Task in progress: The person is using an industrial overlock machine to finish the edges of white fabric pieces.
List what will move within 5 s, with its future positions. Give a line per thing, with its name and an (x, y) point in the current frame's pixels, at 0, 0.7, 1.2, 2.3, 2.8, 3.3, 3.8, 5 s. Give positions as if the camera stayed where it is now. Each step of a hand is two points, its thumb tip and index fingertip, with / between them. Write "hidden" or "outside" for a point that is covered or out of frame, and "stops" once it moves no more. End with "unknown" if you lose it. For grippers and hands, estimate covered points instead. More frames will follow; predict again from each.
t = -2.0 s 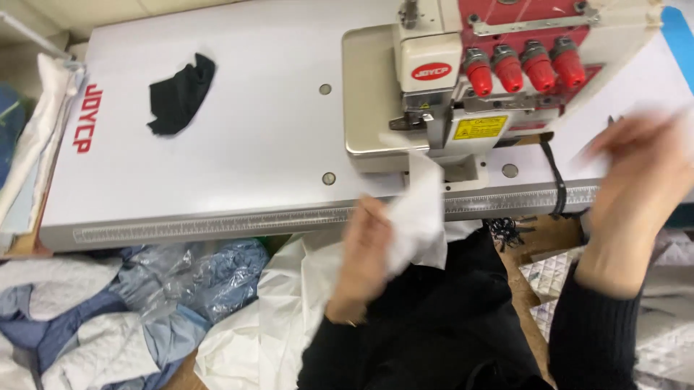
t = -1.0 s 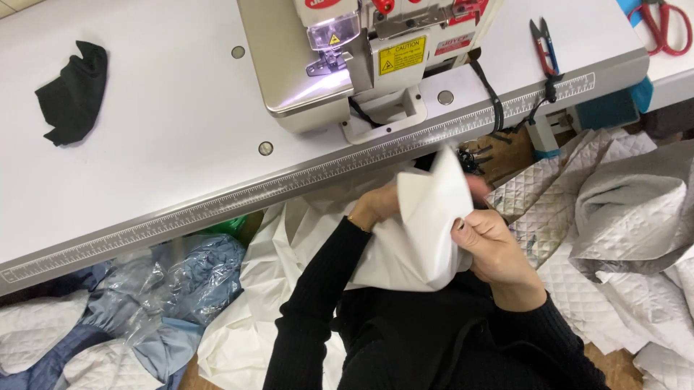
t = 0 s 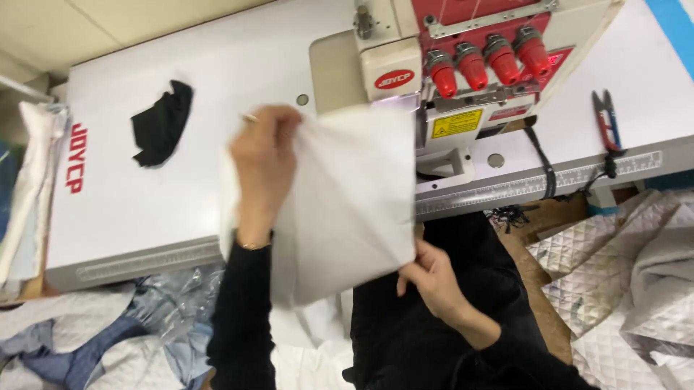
white fabric piece: (331, 227) (343, 226) (342, 206) (330, 167) (326, 181) (322, 185) (334, 185) (320, 153)
left hand: (282, 118)/(290, 120) (304, 132)/(306, 129) (294, 88)/(297, 85) outside (341, 214)/(329, 206) (315, 205)/(320, 202) (293, 191)/(299, 186) (238, 28)/(238, 24)
right hand: (397, 263)/(398, 263) (410, 262)/(415, 225) (395, 250)/(394, 246) (382, 220)/(375, 213) (390, 254)/(378, 250) (387, 247)/(392, 248) (409, 308)/(404, 311) (392, 245)/(391, 239)

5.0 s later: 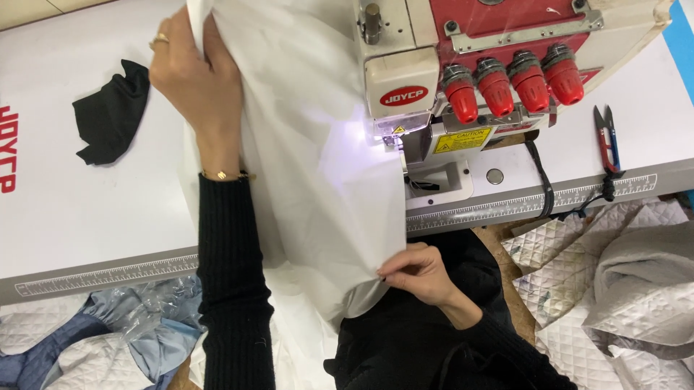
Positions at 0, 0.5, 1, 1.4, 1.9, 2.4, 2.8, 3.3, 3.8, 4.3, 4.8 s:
white fabric piece: (304, 179) (296, 182) (278, 179) (285, 188) (290, 186) (298, 175) (296, 177) (276, 155) (276, 195) (287, 192) (287, 186)
left hand: (199, 17)/(198, 11) outside (330, 239)/(298, 207) (260, 220)/(272, 207) (231, 136)/(234, 132) (206, 39)/(212, 35) outside (339, 197)/(269, 154) (264, 238)/(270, 216) (247, 155)/(249, 140) (218, 71)/(217, 58)
right hand: (383, 279)/(382, 273) (376, 259)/(371, 248) (371, 277)/(359, 272) (383, 309)/(377, 306) (387, 282)/(384, 275) (386, 259)/(382, 251) (384, 256)/(377, 247) (370, 276)/(363, 272) (389, 330)/(383, 328) (391, 300)/(388, 292) (390, 279)/(385, 272)

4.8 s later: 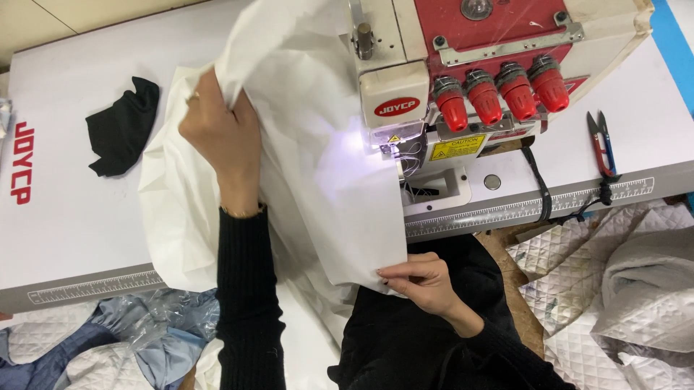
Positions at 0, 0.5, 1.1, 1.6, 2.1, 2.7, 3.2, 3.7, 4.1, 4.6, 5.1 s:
white fabric piece: (287, 190) (287, 191) (263, 223) (261, 214) (282, 220) (277, 209) (258, 223) (298, 248) (291, 242) (283, 214) (268, 207)
left hand: (222, 84)/(221, 71) outside/(168, 13) (324, 238)/(319, 225) (259, 233)/(268, 221) (240, 186)/(248, 173) (181, 94)/(194, 86) (323, 229)/(296, 212) (235, 215)/(240, 208) (225, 193)/(232, 197) (192, 116)/(196, 128) (200, 86)/(196, 96)
right hand: (389, 280)/(384, 272) (387, 279)/(384, 271) (375, 266)/(388, 245) (383, 326)/(383, 328) (399, 313)/(392, 311) (390, 280)/(381, 282) (382, 277)/(379, 283) (387, 270)/(395, 260) (383, 275)/(383, 271) (388, 246)/(386, 238) (372, 201)/(369, 177)

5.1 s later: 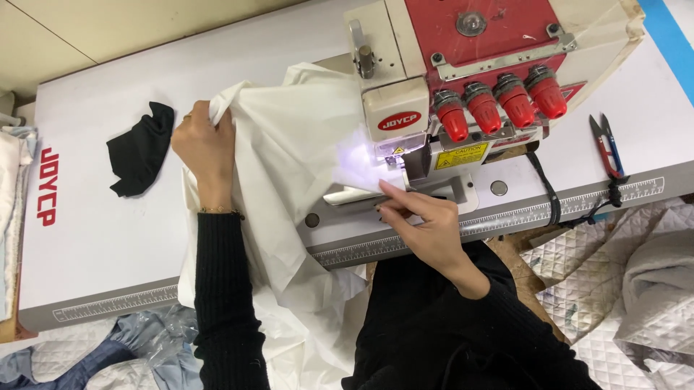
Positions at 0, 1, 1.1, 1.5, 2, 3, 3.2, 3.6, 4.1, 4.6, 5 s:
white fabric piece: (282, 217) (283, 256) (284, 257) (320, 268) (334, 266) (342, 242) (338, 234) (336, 235) (321, 214) (310, 203) (297, 193)
left hand: (215, 105)/(212, 115) (321, 174)/(338, 155) (322, 182)/(343, 160) (348, 199)/(363, 174) (366, 186)/(376, 161) (339, 75)/(338, 57) (309, 123)/(290, 99) (290, 238)/(284, 227) (248, 159)/(250, 146) (218, 99)/(223, 92) (192, 57)/(187, 53)
right hand: (383, 207)/(378, 184) (389, 238)/(383, 215) (381, 261)/(377, 240) (392, 291)/(405, 247) (397, 280)/(391, 273) (397, 296)/(390, 289) (396, 298)/(389, 291) (402, 304)/(398, 300) (402, 290)/(397, 282) (403, 288)/(399, 279) (397, 290)/(392, 281)

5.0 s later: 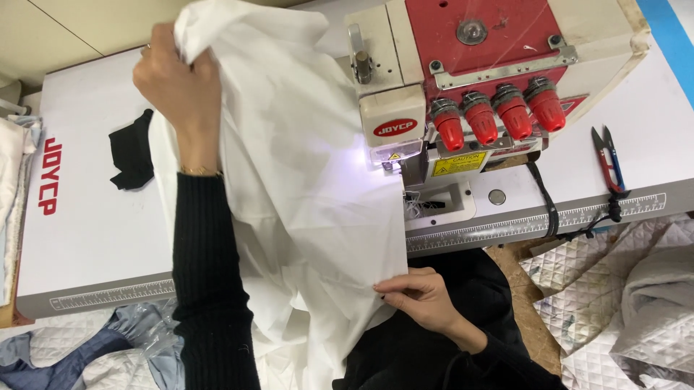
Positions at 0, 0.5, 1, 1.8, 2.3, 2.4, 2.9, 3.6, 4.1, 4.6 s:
white fabric piece: (287, 195) (268, 196) (275, 208) (287, 210) (273, 203) (274, 203) (271, 199) (263, 207) (255, 198) (264, 200)
left hand: (187, 55)/(182, 50) (209, 62)/(154, 1) (305, 252)/(306, 236) (250, 157)/(255, 144) (231, 95)/(226, 81) (226, 77)/(219, 65) (173, 20)/(169, 29) (293, 243)/(306, 229) (266, 183)/(279, 172) (243, 125)/(252, 105)
right hand: (384, 296)/(379, 287) (381, 308)/(375, 301) (387, 317)/(382, 312) (384, 318)/(378, 309) (386, 311)/(381, 303) (386, 311)/(381, 303) (381, 321)/(373, 313) (387, 323)/(382, 317) (387, 314)/(382, 306) (385, 303)/(381, 295)

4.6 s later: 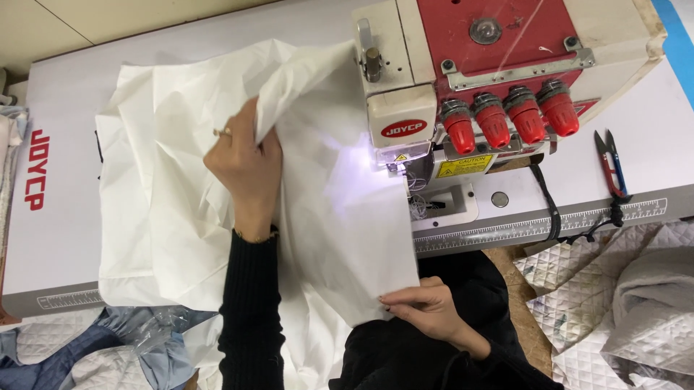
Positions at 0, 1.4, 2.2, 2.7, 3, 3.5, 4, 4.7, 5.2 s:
white fabric piece: (266, 200) (250, 204) (257, 203) (255, 192) (254, 188) (245, 220) (239, 214) (265, 204) (254, 185)
left hand: (244, 122)/(254, 100) (284, 236)/(283, 221) (207, 107)/(204, 93) (157, 24)/outside (216, 44)/outside (301, 241)/(300, 230) (275, 178)/(279, 175) (244, 103)/(249, 95) (226, 51)/(228, 41)
right hand: (388, 307)/(385, 299) (389, 322)/(385, 314) (384, 320)/(378, 310) (382, 321)/(378, 312) (381, 323)/(375, 314) (391, 316)/(398, 305) (398, 297)/(396, 289) (394, 272)/(391, 259) (395, 243)/(382, 222)

